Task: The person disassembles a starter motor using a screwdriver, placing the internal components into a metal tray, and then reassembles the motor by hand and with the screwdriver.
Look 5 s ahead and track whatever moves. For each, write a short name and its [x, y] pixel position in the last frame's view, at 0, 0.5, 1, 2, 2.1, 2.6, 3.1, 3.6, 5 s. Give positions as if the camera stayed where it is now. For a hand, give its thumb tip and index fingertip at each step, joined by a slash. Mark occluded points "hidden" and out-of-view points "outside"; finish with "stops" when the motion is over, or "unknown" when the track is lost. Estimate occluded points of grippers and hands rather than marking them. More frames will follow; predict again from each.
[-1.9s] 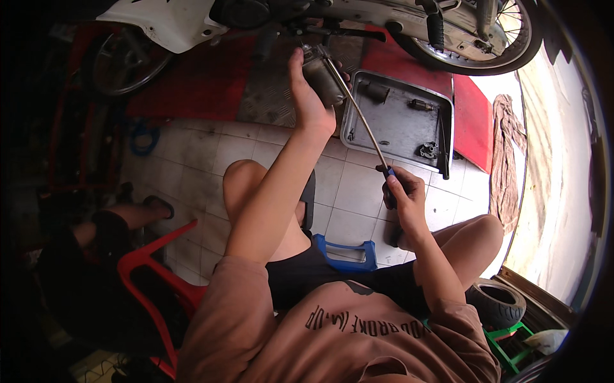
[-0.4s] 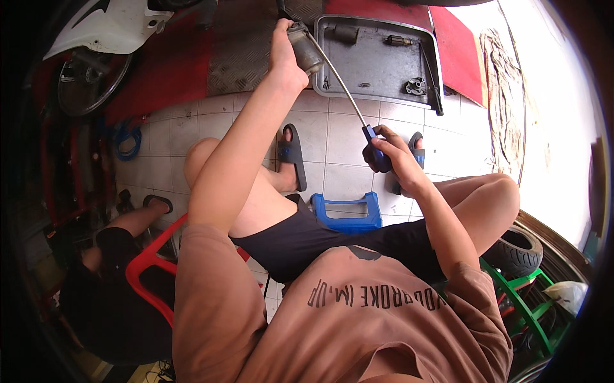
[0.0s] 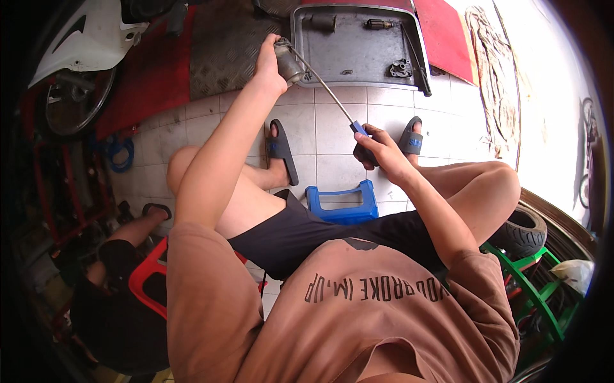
grey cylindrical starter motor: [289, 62] [285, 66] [286, 64] [294, 59] [300, 54] [293, 56] [288, 60] [290, 64] [291, 66]
right hand: [356, 136]/[353, 144] [360, 127]/[351, 140] [358, 132]/[352, 136] [370, 123]/[356, 132] [371, 123]/[358, 133] [366, 124]/[360, 128] [360, 124]/[352, 128] [354, 133]/[344, 137] [358, 130]/[353, 139]

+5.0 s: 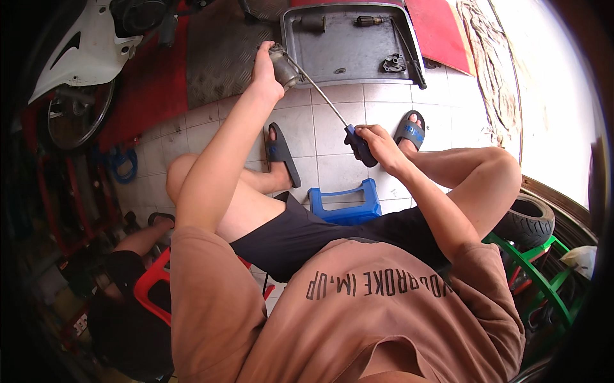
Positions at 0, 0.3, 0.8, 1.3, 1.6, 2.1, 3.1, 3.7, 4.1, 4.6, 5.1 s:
grey cylindrical starter motor: [283, 68] [282, 72] [288, 79] [284, 83] [283, 83] [283, 82] [282, 84] [288, 82] stops
long blue-handled screwdriver: [334, 110] [333, 113] [343, 114] [341, 117] stops
left hand: [272, 41]/[280, 51] [269, 44]/[280, 54] [276, 52]/[285, 61] [275, 57]/[284, 67] [273, 57]/[284, 65] [273, 56]/[285, 65] [276, 57]/[287, 68] [283, 55]/[295, 65] stops
right hand: [354, 128]/[350, 137] [348, 139]/[352, 138] [362, 135]/[362, 133] [361, 140]/[360, 143] [359, 140]/[357, 139] [356, 140]/[354, 140] [355, 139]/[349, 148] [358, 141]/[357, 142] [356, 139]/[351, 144] [355, 140]/[350, 140] [355, 138]/[355, 136]

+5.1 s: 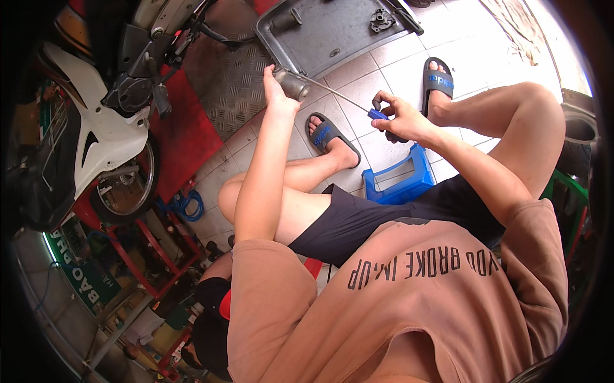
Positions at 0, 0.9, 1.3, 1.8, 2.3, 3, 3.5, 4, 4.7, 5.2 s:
grey cylindrical starter motor: [292, 85] [344, 100] [343, 103] [338, 105] [225, 83] [179, 76] [157, 76] [188, 72] [200, 50] [202, 55]
long blue-handled screwdriver: [353, 103] [358, 53] [354, 54] [349, 56] [318, 54] [316, 29] [314, 5] [291, 27] [297, 39] [293, 41]
left hand: [271, 64]/[288, 65] [333, 69]/[345, 79] [335, 74]/[345, 82] [326, 76]/[337, 84] [189, 73]/[208, 67] [155, 82]/[190, 62] [126, 98]/[142, 66] [143, 81]/[162, 52] [148, 55]/[172, 34] [153, 61]/[169, 46]
right hand: [373, 116]/[374, 112] [357, 82]/[364, 92] [350, 88]/[357, 93] [342, 94]/[351, 93] [324, 76]/[334, 75] [315, 42]/[328, 40] [330, 15]/[330, 10] [348, 53]/[334, 35] [340, 59]/[332, 45] [339, 57]/[333, 38]

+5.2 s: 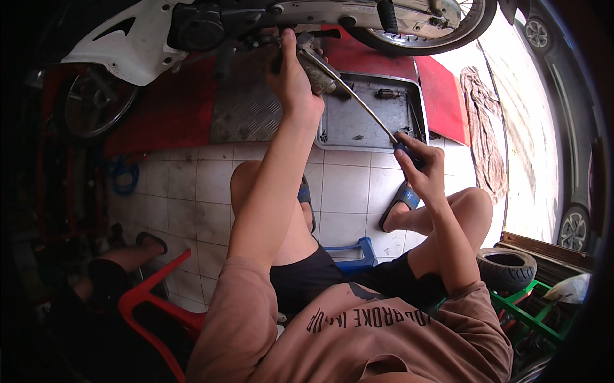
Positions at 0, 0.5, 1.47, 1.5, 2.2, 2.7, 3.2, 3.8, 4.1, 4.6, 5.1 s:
grey cylindrical starter motor: [316, 69] [313, 75] [313, 111] [314, 112] [311, 118] [305, 124] [310, 132] [302, 133] [303, 136] stops
long blue-handled screwdriver: [374, 118] [379, 113] [364, 149] [363, 150] [367, 155] [355, 168] [335, 185] [325, 185] stops
left hand: [287, 32]/[297, 34] [294, 40]/[280, 50] [299, 90]/[303, 94] [300, 91]/[304, 95] [301, 96]/[313, 101] [297, 99]/[307, 108] [311, 107]/[306, 114] [303, 113]/[290, 119] [308, 114]/[292, 121] [313, 117]/[294, 123] [314, 118]/[295, 123]
right hand: [397, 151]/[398, 136] [402, 144]/[411, 134] [379, 171]/[378, 168] [379, 172]/[377, 170] [382, 176]/[380, 180] [371, 184]/[367, 192] [345, 207]/[338, 210] [334, 204]/[324, 209] [334, 205]/[325, 207] [332, 205]/[326, 205] [328, 208]/[323, 206]

